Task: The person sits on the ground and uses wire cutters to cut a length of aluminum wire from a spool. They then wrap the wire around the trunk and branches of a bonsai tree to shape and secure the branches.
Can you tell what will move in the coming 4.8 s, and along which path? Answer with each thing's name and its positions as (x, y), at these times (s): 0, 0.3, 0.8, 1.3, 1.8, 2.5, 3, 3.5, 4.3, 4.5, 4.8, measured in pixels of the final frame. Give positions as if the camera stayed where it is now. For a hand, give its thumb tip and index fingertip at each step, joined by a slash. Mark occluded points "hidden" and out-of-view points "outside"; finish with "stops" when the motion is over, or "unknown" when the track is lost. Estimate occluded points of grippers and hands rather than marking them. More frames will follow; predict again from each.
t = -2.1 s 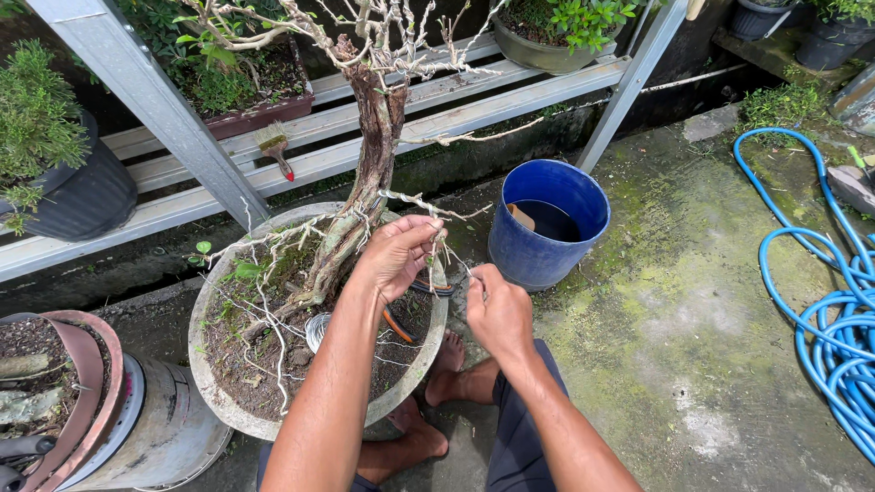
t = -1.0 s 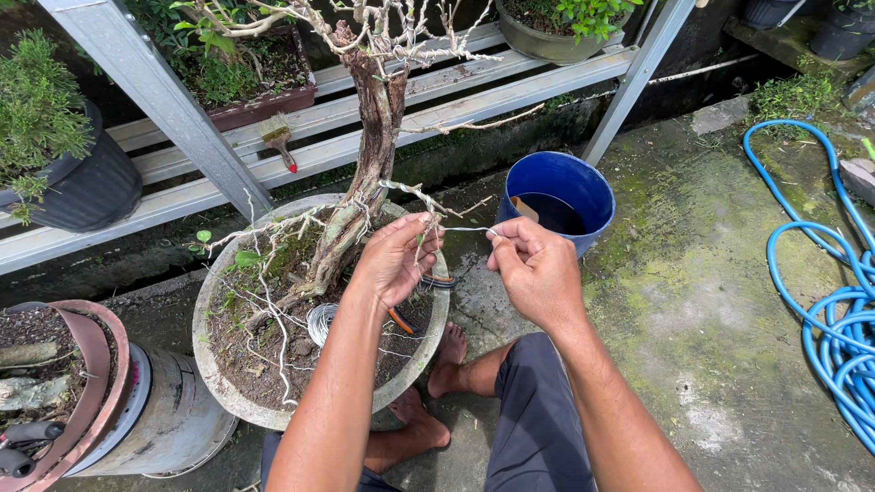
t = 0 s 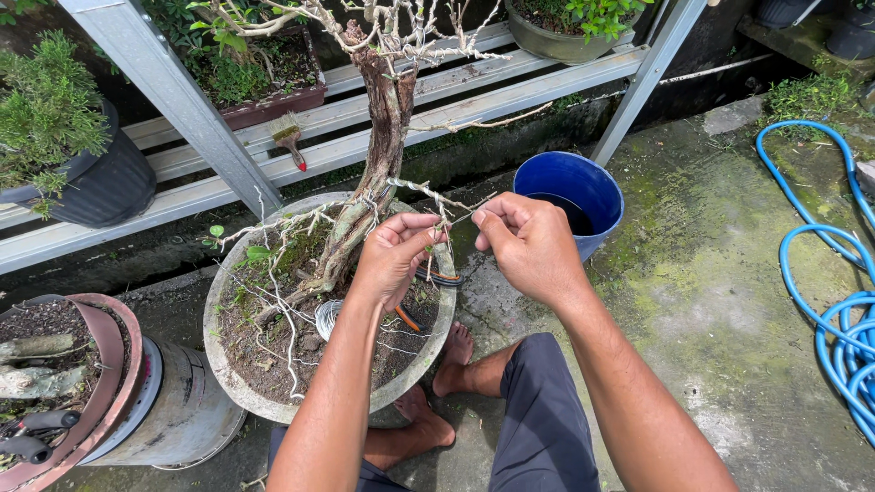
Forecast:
length of silver aluminum wire: (455, 221) (446, 220) (451, 226) (441, 204) (467, 232) (444, 250) (443, 210) (443, 229) (437, 232) (436, 232) (436, 244)
left hand: (441, 231)/(437, 216) (445, 230)/(438, 214) (448, 227)/(441, 212) (439, 234)/(441, 220) (450, 231)/(444, 215) (444, 234)/(439, 217) (432, 247)/(432, 243) (434, 227)/(434, 228) (430, 219)/(430, 229) (428, 217)/(426, 225) (434, 230)/(432, 240)
right hand: (484, 215)/(474, 229) (465, 217)/(456, 235) (467, 239)/(457, 254) (421, 239)/(426, 256) (502, 258)/(489, 257) (452, 270)/(442, 277) (407, 247)/(414, 256) (463, 226)/(455, 237) (444, 223)/(440, 224) (444, 226)/(442, 227) (443, 230)/(444, 232)

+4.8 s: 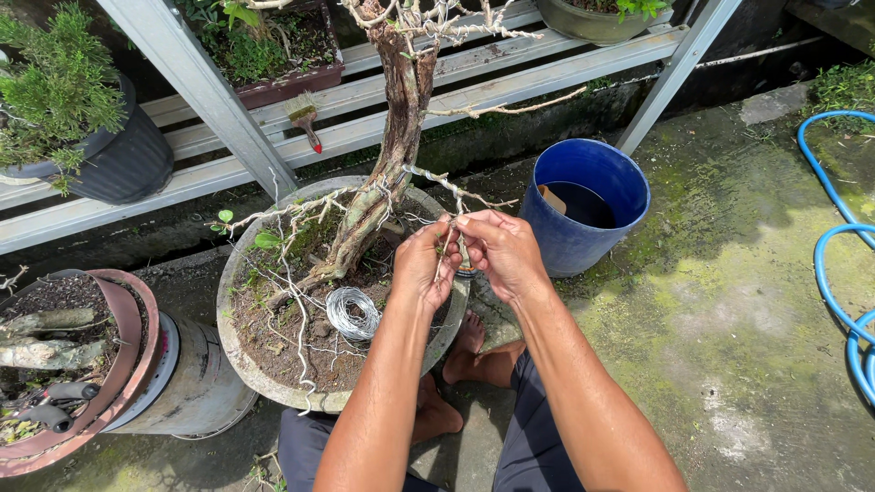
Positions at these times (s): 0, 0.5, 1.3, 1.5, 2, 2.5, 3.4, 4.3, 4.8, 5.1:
left hand: (449, 220)/(447, 230) (447, 230)/(443, 258) (456, 236)/(445, 225) (457, 233)/(444, 223) (461, 233)/(449, 221) (460, 238)/(450, 219) (420, 230)/(454, 215) (450, 233)/(448, 219) (461, 235)/(455, 226) (461, 235)/(455, 226)
right hand: (458, 221)/(459, 223) (460, 218)/(458, 219) (457, 223)/(456, 221) (457, 223)/(456, 222) (456, 264)/(458, 270) (467, 237)/(461, 245) (429, 292)/(427, 264) (451, 267)/(445, 267) (481, 254)/(478, 259) (457, 217)/(460, 235)

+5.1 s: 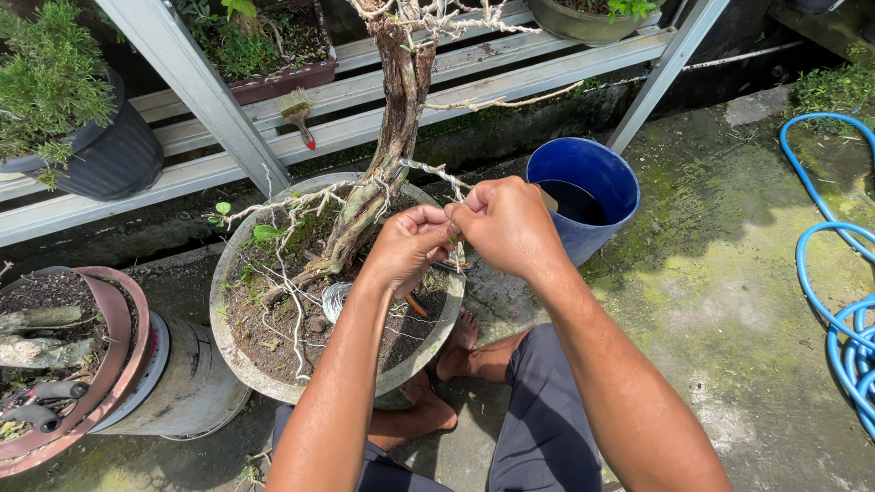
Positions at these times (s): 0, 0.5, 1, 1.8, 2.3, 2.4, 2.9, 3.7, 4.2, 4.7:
length of silver aluminum wire: (457, 235) (466, 212) (463, 258) (461, 249) (458, 250) (458, 251) (459, 251) (456, 253) (461, 249) (464, 245)
left hand: (462, 229)/(455, 220) (466, 219)/(461, 211) (465, 223)/(459, 216) (459, 219)/(452, 214) (458, 236)/(461, 226) (457, 235)/(459, 224) (459, 236)/(461, 223) (456, 237)/(458, 225) (461, 241)/(462, 225) (462, 253)/(456, 226)
right hand: (459, 210)/(462, 227) (416, 253)/(424, 251) (467, 293)/(462, 295) (467, 260)/(461, 262) (462, 268)/(461, 258) (463, 271)/(462, 259) (463, 256)/(461, 258) (459, 261)/(459, 260) (469, 256)/(470, 251) (480, 255)/(474, 248)

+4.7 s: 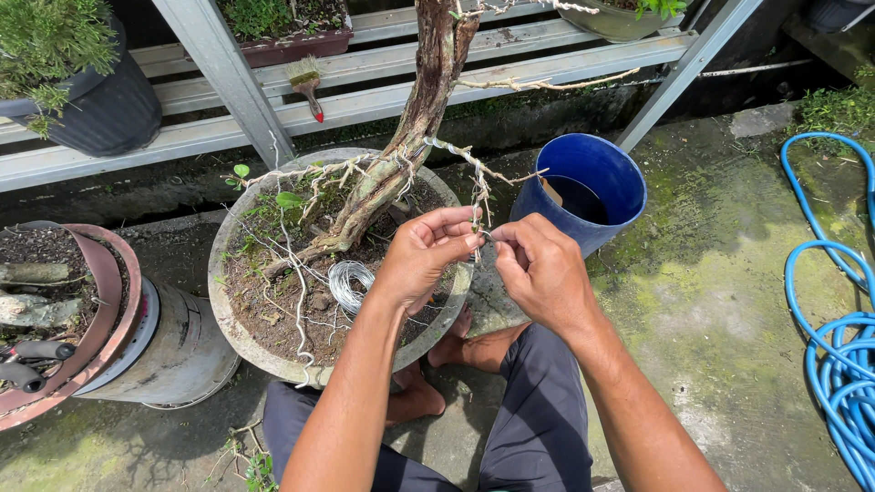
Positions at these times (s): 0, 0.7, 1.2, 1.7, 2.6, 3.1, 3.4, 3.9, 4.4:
length of silver aluminum wire: (483, 234) (476, 234) (476, 225) (476, 217) (478, 224) stops
left hand: (481, 242)/(475, 213) (472, 235)/(478, 213) (473, 246)/(471, 222) (474, 235)/(476, 212) (470, 228)/(460, 203) (477, 223)/(470, 214) (481, 222)/(468, 216) (480, 225)/(463, 212) (481, 226)/(463, 211)
right hand: (500, 245)/(495, 237) (489, 250)/(502, 255) (452, 221)/(467, 218) (488, 205)/(498, 209) (494, 232)/(493, 239) (495, 234)/(490, 240) (490, 239)/(487, 244) (483, 244)/(485, 221) (491, 216)/(494, 238)

